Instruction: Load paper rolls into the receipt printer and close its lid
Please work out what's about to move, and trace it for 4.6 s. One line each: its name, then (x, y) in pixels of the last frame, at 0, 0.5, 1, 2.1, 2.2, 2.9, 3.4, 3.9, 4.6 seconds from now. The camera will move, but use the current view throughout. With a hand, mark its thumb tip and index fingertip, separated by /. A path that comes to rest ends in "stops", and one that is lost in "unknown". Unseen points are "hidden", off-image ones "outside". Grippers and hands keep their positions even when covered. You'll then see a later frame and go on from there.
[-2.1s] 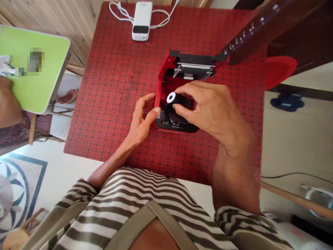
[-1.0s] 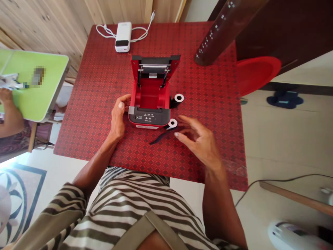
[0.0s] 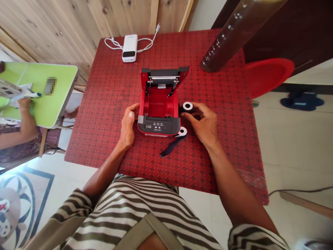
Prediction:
black paper roll with white end: (187, 107) (206, 107) (162, 105) (154, 103) (151, 103) (155, 104) (155, 105) (157, 106) (157, 108)
left hand: (128, 112)/(140, 106) (142, 126)/(134, 99) (159, 131)/(162, 122) (152, 117)/(158, 118) (152, 117)/(158, 118) (156, 117)/(159, 117) (152, 116)/(157, 117) (153, 123)/(158, 125) (153, 124)/(158, 125)
right hand: (178, 113)/(182, 105) (192, 122)/(194, 107) (165, 112)/(158, 107) (162, 106)/(154, 107) (161, 108)/(152, 108) (161, 118)/(156, 115) (168, 118)/(161, 120) (172, 125)/(160, 125) (175, 88)/(165, 87)

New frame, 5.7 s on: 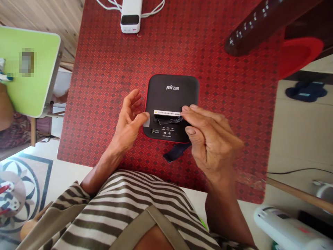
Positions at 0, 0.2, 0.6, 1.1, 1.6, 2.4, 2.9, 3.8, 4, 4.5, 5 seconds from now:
red and black receipt printer with hinged lid: (171, 108) (171, 109) (171, 108) (171, 108) (173, 100) (171, 95) stops
black paper roll with white end: (181, 148) (181, 148) (181, 148) (181, 148) (181, 148) (181, 148) (181, 148) (181, 148) (181, 148) (196, 135) (182, 123)
black paper roll with white end: hidden hidden hidden hidden (165, 107) (162, 102) (165, 104) (203, 93) stops
left hand: (146, 111)/(140, 91) (147, 116)/(134, 92) (148, 120)/(141, 99) (150, 119)/(143, 97) (150, 119)/(144, 98) (137, 108)/(144, 102) (137, 107)/(145, 104) (136, 105)/(143, 103) (136, 105)/(143, 103) (135, 107)/(143, 103) (146, 131)/(141, 100)
right hand: (185, 126)/(172, 114) (205, 129)/(199, 109) (219, 130)/(202, 120) (223, 125)/(203, 116) (217, 125)/(200, 116) (166, 103)/(157, 102) (166, 105)/(160, 105) (192, 99)/(196, 91) (191, 103)/(198, 89) (182, 138)/(182, 128) unknown

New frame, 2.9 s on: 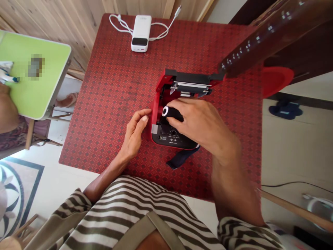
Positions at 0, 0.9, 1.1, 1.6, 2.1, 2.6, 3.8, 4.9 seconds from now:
red and black receipt printer with hinged lid: (176, 103) (176, 103) (176, 103) (176, 103) (176, 103) (176, 103) (176, 103) (178, 116)
black paper roll with white end: (194, 149) (194, 149) (194, 149) (197, 143) (188, 129) (177, 114) (171, 114) hidden
black paper roll with white end: (172, 113) (205, 106) stops
left hand: (147, 115)/(152, 113) (146, 113)/(149, 111) (145, 113)/(149, 111) (144, 114)/(150, 111) (158, 137)/(153, 109) (164, 141)/(169, 126) (161, 121)/(167, 121) (173, 133)/(173, 132)
right hand: (171, 114)/(165, 114) (193, 111)/(197, 104) (192, 114)/(199, 102) (184, 146)/(184, 137) unknown

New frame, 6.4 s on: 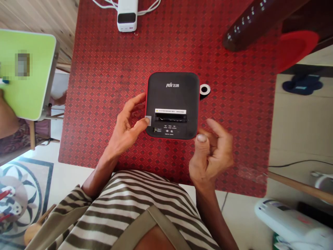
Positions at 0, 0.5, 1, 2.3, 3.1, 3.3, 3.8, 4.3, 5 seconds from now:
red and black receipt printer with hinged lid: (172, 106) (173, 106) (174, 104) (173, 89) (173, 95) (173, 95) (173, 93) (173, 94) (175, 87)
black paper roll with white end: hidden hidden (171, 118) (173, 106) (197, 132) (195, 136) (190, 143) stops
black paper roll with white end: (204, 90) (204, 90) (204, 90) (204, 90) (204, 90) (204, 90) (204, 90) (203, 89) (175, 107)
right hand: (197, 135)/(202, 119) (196, 134)/(202, 119) (197, 133)/(202, 119) (170, 109)/(169, 107) (190, 137)/(188, 127) (187, 139)/(185, 131) (202, 138)/(202, 119) (190, 97)/(194, 86) (181, 113)/(169, 102)

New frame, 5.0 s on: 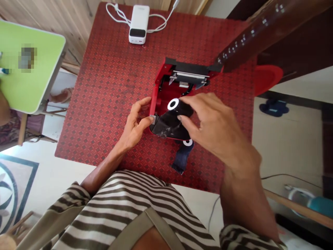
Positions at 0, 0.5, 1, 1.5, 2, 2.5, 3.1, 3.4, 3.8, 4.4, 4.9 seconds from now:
red and black receipt printer with hinged lid: (177, 94) (176, 97) (176, 97) (176, 97) (176, 97) (174, 104) (173, 107) (173, 108) stops
black paper roll with white end: (179, 108) (168, 106) (169, 108) (171, 107) (174, 107) (173, 109) hidden hidden hidden hidden hidden
left hand: (152, 120)/(152, 100) (154, 119)/(151, 99) (162, 125)/(163, 117) (164, 124)/(164, 114) (162, 119)/(169, 119) (164, 119)/(169, 123) (165, 121)/(170, 124) (164, 117)/(163, 94) (154, 114)/(146, 92) (154, 120)/(152, 97) (155, 119)/(152, 97)
right hand: (181, 116)/(171, 105) (169, 107)/(165, 111) (178, 107)/(163, 109) (172, 118)/(163, 123) (178, 123)/(182, 121) (199, 81)/(197, 54) (189, 122)/(183, 104) (190, 123)/(182, 107) (187, 125)/(178, 112) (203, 126)/(207, 110) (197, 129)/(204, 111)

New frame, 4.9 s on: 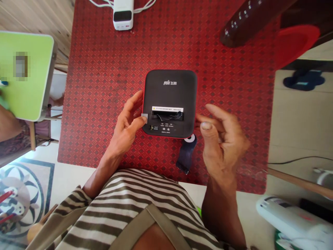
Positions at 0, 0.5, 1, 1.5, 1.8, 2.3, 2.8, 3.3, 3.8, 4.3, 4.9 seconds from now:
red and black receipt printer with hinged lid: (170, 103) (172, 97) (172, 88) (172, 87) (174, 85) (171, 91) (170, 92) (170, 90) (170, 90) (173, 85) (173, 85)
black paper roll with white end: (190, 140) (190, 140) (190, 140) (190, 140) (190, 140) (190, 140) (190, 140) (190, 138) (229, 127) (162, 102) (162, 102)
black paper roll with white end: hidden (165, 104) (162, 100) (164, 101) (167, 103) (224, 84) (202, 97) (203, 98) (203, 98) hidden hidden
left hand: (149, 118)/(145, 92) (149, 118)/(146, 92) (150, 118)/(146, 95) (149, 118)/(146, 96) (149, 118)/(146, 96) (147, 117)/(144, 95) (148, 117)/(144, 94) (147, 117)/(144, 94) (146, 116)/(142, 94) (148, 116)/(149, 102) (150, 116)/(149, 103)
right hand: (197, 124)/(204, 103) (197, 121)/(204, 103) (168, 101)/(160, 101) (165, 102)/(159, 101) (170, 106)/(164, 103) (226, 90)/(232, 89) (190, 103)/(199, 93) (185, 141)/(181, 131) (211, 133)/(212, 122) (171, 104)/(160, 104) (167, 100)/(161, 106)

